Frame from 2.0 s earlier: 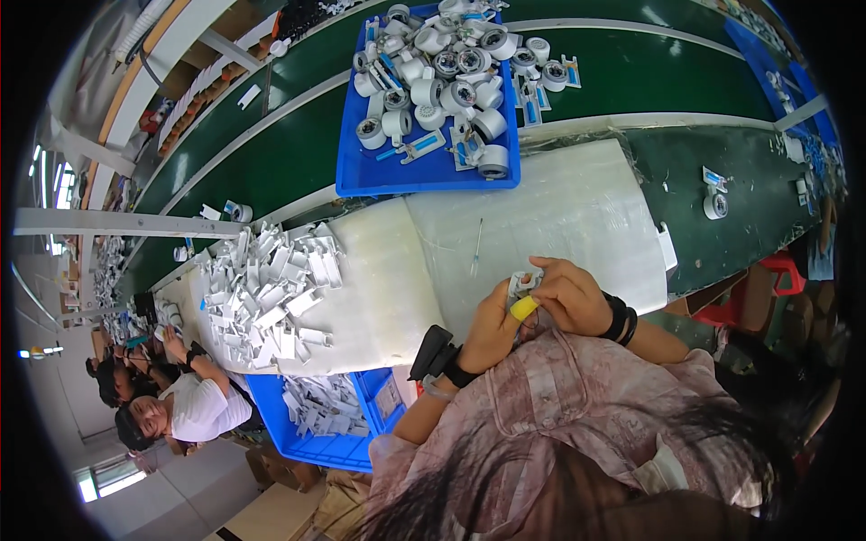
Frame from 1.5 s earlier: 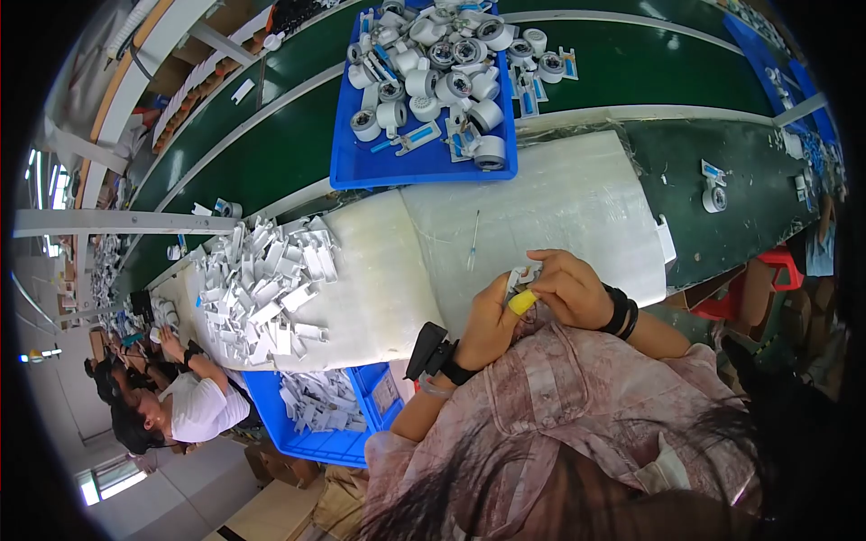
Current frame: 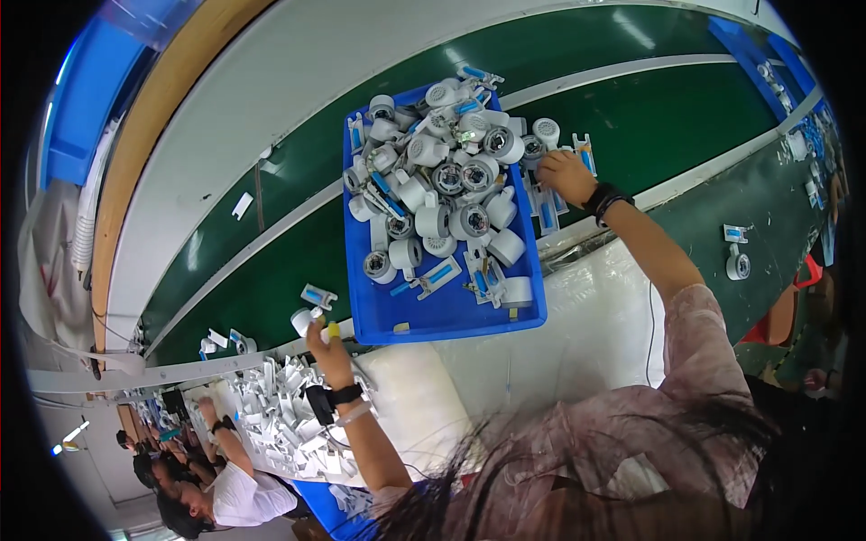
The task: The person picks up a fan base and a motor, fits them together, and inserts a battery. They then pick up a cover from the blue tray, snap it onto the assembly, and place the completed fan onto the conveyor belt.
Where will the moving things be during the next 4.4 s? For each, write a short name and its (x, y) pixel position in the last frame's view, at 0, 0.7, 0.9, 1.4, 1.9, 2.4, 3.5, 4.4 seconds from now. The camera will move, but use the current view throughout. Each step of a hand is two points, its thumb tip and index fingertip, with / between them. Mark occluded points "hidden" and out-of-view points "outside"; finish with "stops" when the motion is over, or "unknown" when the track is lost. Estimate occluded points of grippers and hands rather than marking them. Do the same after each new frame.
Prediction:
white mini fan assembly with blue battery: (310, 311) (257, 366) stops
white mini fan assembly with blue battery: (540, 183) (582, 468) (570, 502) outside outside outside outside (309, 327)
left hand: (332, 331)/(320, 321) (568, 400)/(556, 368) (557, 417)/(548, 398) (543, 429)/(540, 403) (551, 449)/(552, 422) (551, 452)/(560, 426) (550, 440)/(554, 424) (299, 330)/(294, 325)
right hand: (545, 184)/(541, 180) (576, 389)/(573, 382) (576, 409)/(573, 406) (577, 424)/(578, 423) (571, 441)/(572, 445) (570, 442)/(571, 447) (566, 442)/(566, 445) (566, 217)/(560, 210)

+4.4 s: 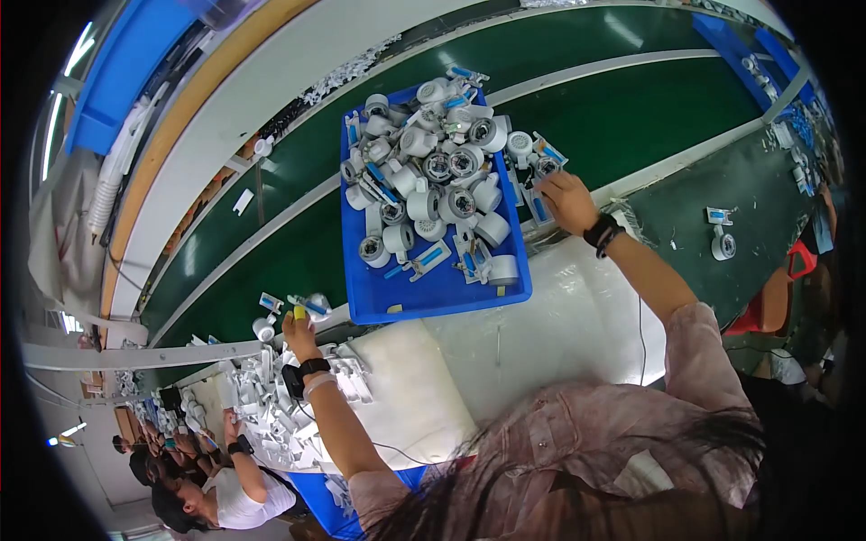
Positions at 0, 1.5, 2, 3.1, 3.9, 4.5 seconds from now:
white mini fan assembly with blue battery: (311, 306) (256, 315) stops
white mini fan assembly with blue battery: (543, 185) (554, 387) (549, 410) (540, 409) (545, 419) (543, 419)
left hand: (302, 309)/(297, 305) (562, 390)/(549, 358) (556, 417)/(549, 396) (534, 405)/(534, 379) (539, 417)/(545, 382) (546, 410)/(541, 377)
right hand: (554, 200)/(548, 193) (562, 372)/(560, 363) (563, 394)/(554, 387) (561, 401)/(562, 401) (558, 406)/(558, 407) (558, 406)/(558, 407)

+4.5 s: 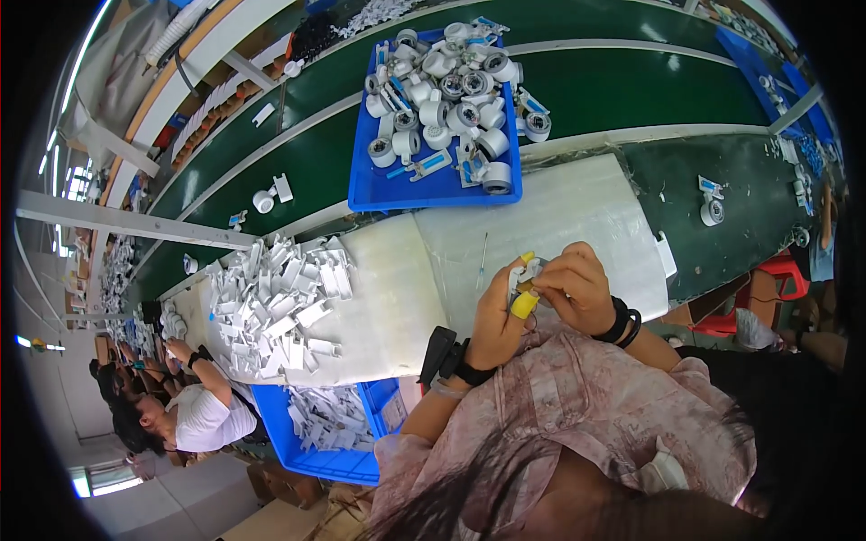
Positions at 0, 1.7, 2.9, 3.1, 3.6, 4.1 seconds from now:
white mini fan assembly with blue battery: (525, 279) (320, 208) (300, 214) stops
white mini fan assembly with blue battery: (536, 118) (536, 126) (542, 237) (539, 242) (544, 270) (529, 257)
left hand: (527, 294)/(525, 259) (298, 217)/(299, 215) (528, 245)/(522, 200) (539, 262)/(533, 218) (530, 266)/(538, 227) (511, 260)/(514, 243)
right hand: (541, 288)/(541, 280) (525, 106)/(525, 99) (554, 240)/(550, 231) (548, 261)/(544, 255) (536, 288)/(526, 308) (551, 271)/(553, 266)

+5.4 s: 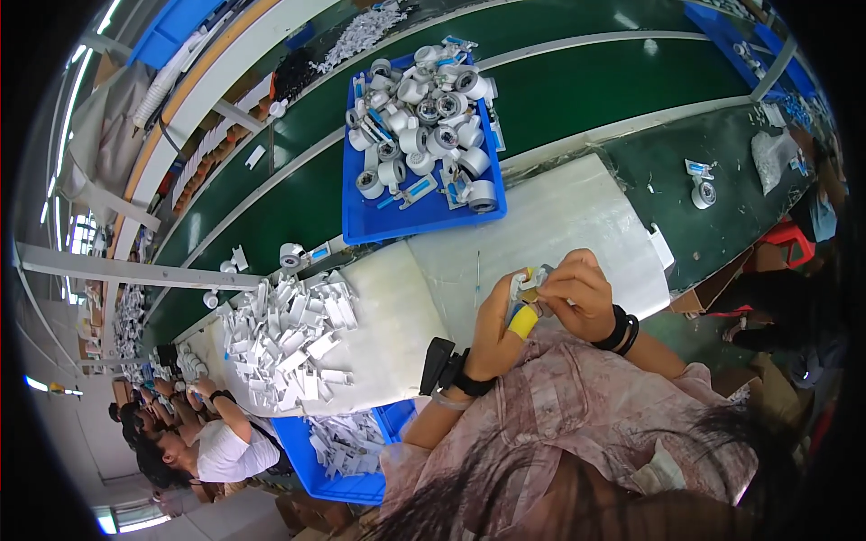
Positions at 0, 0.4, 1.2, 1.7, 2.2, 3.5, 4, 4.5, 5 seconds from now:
white mini fan assembly with blue battery: (529, 287) (529, 287) (409, 278) (315, 257) (319, 213) (328, 223) (313, 237) (440, 279) (483, 283)
left hand: (528, 305)/(529, 274) (531, 308)/(529, 276) (384, 272)/(395, 262) (297, 259)/(302, 251) (304, 215)/(306, 209) (334, 227)/(317, 241) (298, 235)/(300, 227) (439, 274)/(444, 256) (484, 298)/(480, 265)
right hand: (540, 299)/(543, 289) (541, 298)/(543, 289) (529, 283)/(527, 276) (516, 286)/(511, 280) (510, 279)/(507, 277) (513, 293)/(512, 289) (512, 297)/(511, 293) (467, 280)/(459, 255) (522, 295)/(512, 276)

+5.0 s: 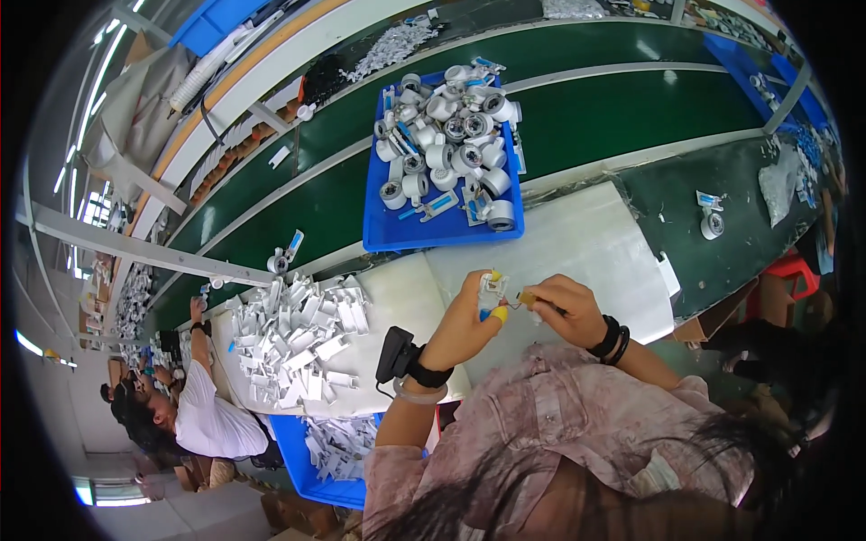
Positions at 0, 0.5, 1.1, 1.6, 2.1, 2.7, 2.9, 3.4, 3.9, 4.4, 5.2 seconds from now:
white mini fan assembly with blue battery: (499, 296) (509, 304) (510, 301) (522, 305) (525, 306) stops
left hand: (499, 311)/(498, 279) (502, 315)/(505, 287) (504, 301)/(506, 283) (520, 326)/(520, 296) (522, 326)/(525, 297) (529, 327)/(527, 300) (529, 323)/(524, 301) (511, 312)/(522, 299) (497, 306)/(517, 298) (498, 306)/(512, 292) (506, 317)/(531, 305)
right hand: (535, 310)/(527, 292) (536, 306)/(536, 295) (539, 301)/(542, 291) (539, 315)/(537, 309) (539, 316)/(537, 310) (538, 315)/(537, 308) (539, 316)/(537, 309) (537, 320)/(540, 280) (561, 321)/(554, 268) (565, 325)/(544, 274) (540, 306)/(516, 270)

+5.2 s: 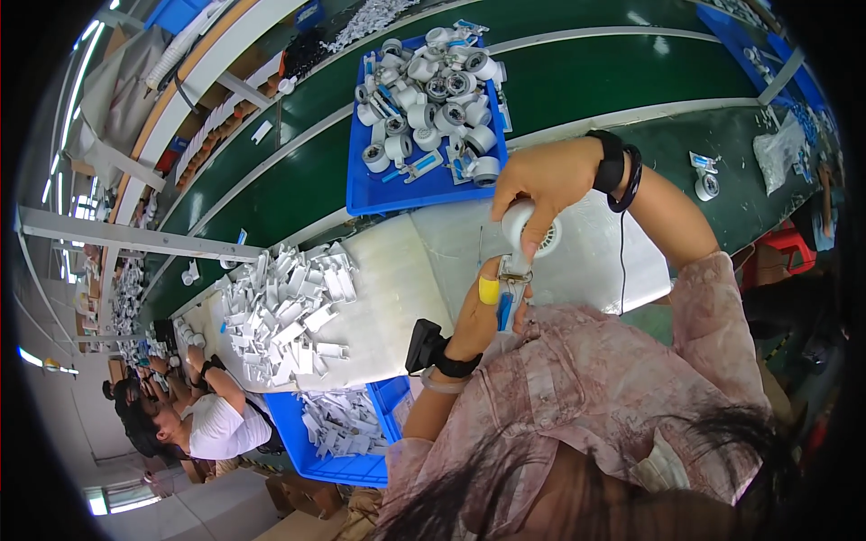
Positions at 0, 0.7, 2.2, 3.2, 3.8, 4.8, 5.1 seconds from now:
white mini fan assembly with blue battery: (520, 261) (505, 270) (461, 251) (462, 254) (466, 255) (490, 271) (491, 274)
left hand: (494, 271)/(520, 260) (496, 237)/(512, 230) (453, 235)/(458, 227) (456, 238)/(457, 228) (454, 240)/(456, 229) (474, 242)/(480, 230) (477, 245)/(483, 233)
right hand: (529, 257)/(502, 221) (459, 229)/(492, 220) (495, 282)/(481, 257) (491, 277)/(491, 271) (493, 284)/(491, 276) (516, 280)/(509, 278) (520, 284)/(511, 280)

